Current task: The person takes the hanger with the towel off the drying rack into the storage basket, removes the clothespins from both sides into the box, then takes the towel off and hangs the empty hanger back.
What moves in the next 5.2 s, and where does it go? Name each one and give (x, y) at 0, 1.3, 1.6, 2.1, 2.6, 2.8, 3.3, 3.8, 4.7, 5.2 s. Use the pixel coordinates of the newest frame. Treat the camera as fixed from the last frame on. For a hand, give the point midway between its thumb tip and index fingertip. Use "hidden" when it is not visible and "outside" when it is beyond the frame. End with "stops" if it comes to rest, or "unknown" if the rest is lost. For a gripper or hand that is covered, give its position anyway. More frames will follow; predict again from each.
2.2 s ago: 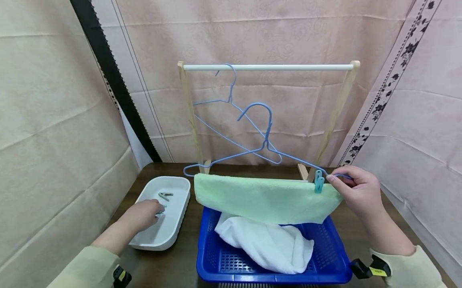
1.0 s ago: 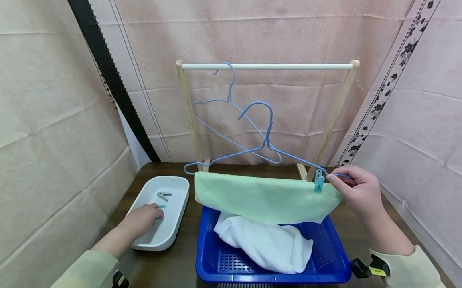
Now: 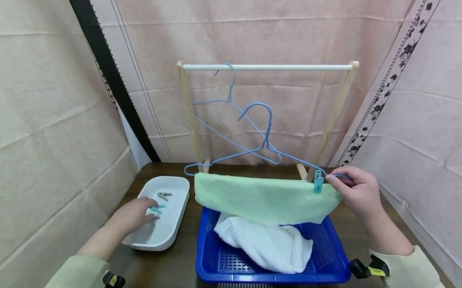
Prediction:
light green towel: (266, 200) (266, 201) (267, 202) (266, 201) (265, 201) (266, 201) (266, 202) (271, 207) (275, 214) (277, 215)
left hand: (154, 213) (185, 201) (194, 200) (211, 198) (233, 194) (243, 192) (265, 190) (283, 183) (309, 181) (317, 184)

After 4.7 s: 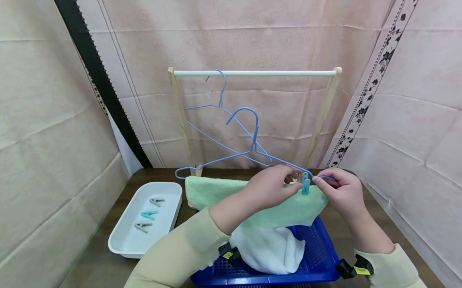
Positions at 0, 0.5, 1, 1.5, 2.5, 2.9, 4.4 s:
teal clothespin: (305, 184) (308, 184) (308, 183) (309, 184) (306, 186) (305, 184) (288, 184)
left hand: (299, 181) (307, 184) (309, 184) (310, 186) (306, 186) (304, 184) (289, 183)

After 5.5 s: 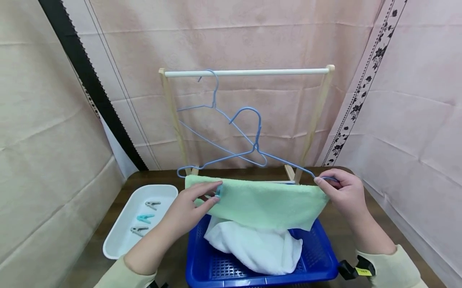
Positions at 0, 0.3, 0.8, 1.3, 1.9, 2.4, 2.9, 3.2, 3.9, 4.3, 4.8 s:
teal clothespin: (219, 191) (211, 195) (187, 201) (164, 204) (152, 214) (144, 223) (139, 231) (139, 235) (137, 241) stops
left hand: (220, 191) (212, 194) (187, 197) (164, 202) (154, 215) (150, 223) (145, 233) (142, 240) (137, 246) stops

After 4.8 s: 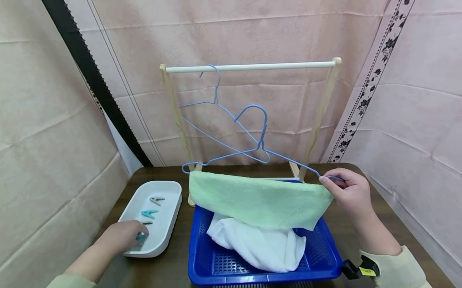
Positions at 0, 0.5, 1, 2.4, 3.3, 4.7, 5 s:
blue wire hanger: (261, 146) (260, 145) (261, 144) (265, 131) (266, 132) (272, 132) (272, 131)
light green towel: (259, 202) (259, 202) (259, 202) (259, 192) (260, 191) stops
left hand: (140, 239) (140, 236) (149, 224) (184, 180) (194, 173) (196, 193) (198, 197)
right hand: (322, 179) (322, 179) (323, 178) (324, 168) (327, 170) (334, 171) (333, 171)

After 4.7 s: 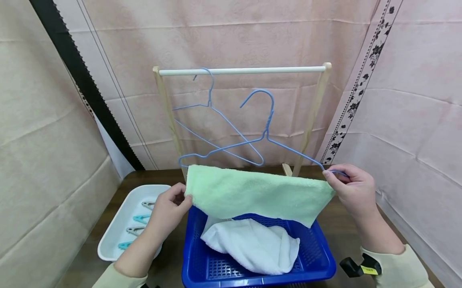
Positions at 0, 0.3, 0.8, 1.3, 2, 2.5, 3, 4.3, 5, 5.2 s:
left hand: (190, 196) (192, 200) (193, 210) (193, 218) (196, 210) (194, 195) (191, 175) (193, 184) (194, 200) (196, 206)

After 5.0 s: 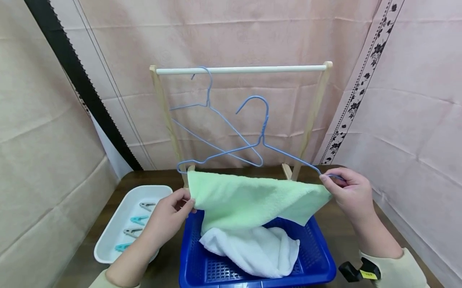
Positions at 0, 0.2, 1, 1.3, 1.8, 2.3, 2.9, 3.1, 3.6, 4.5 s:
left hand: (192, 202) (194, 207) (196, 212) (196, 210) (197, 202) (192, 189) (181, 173) (181, 174) (182, 180) (194, 198)

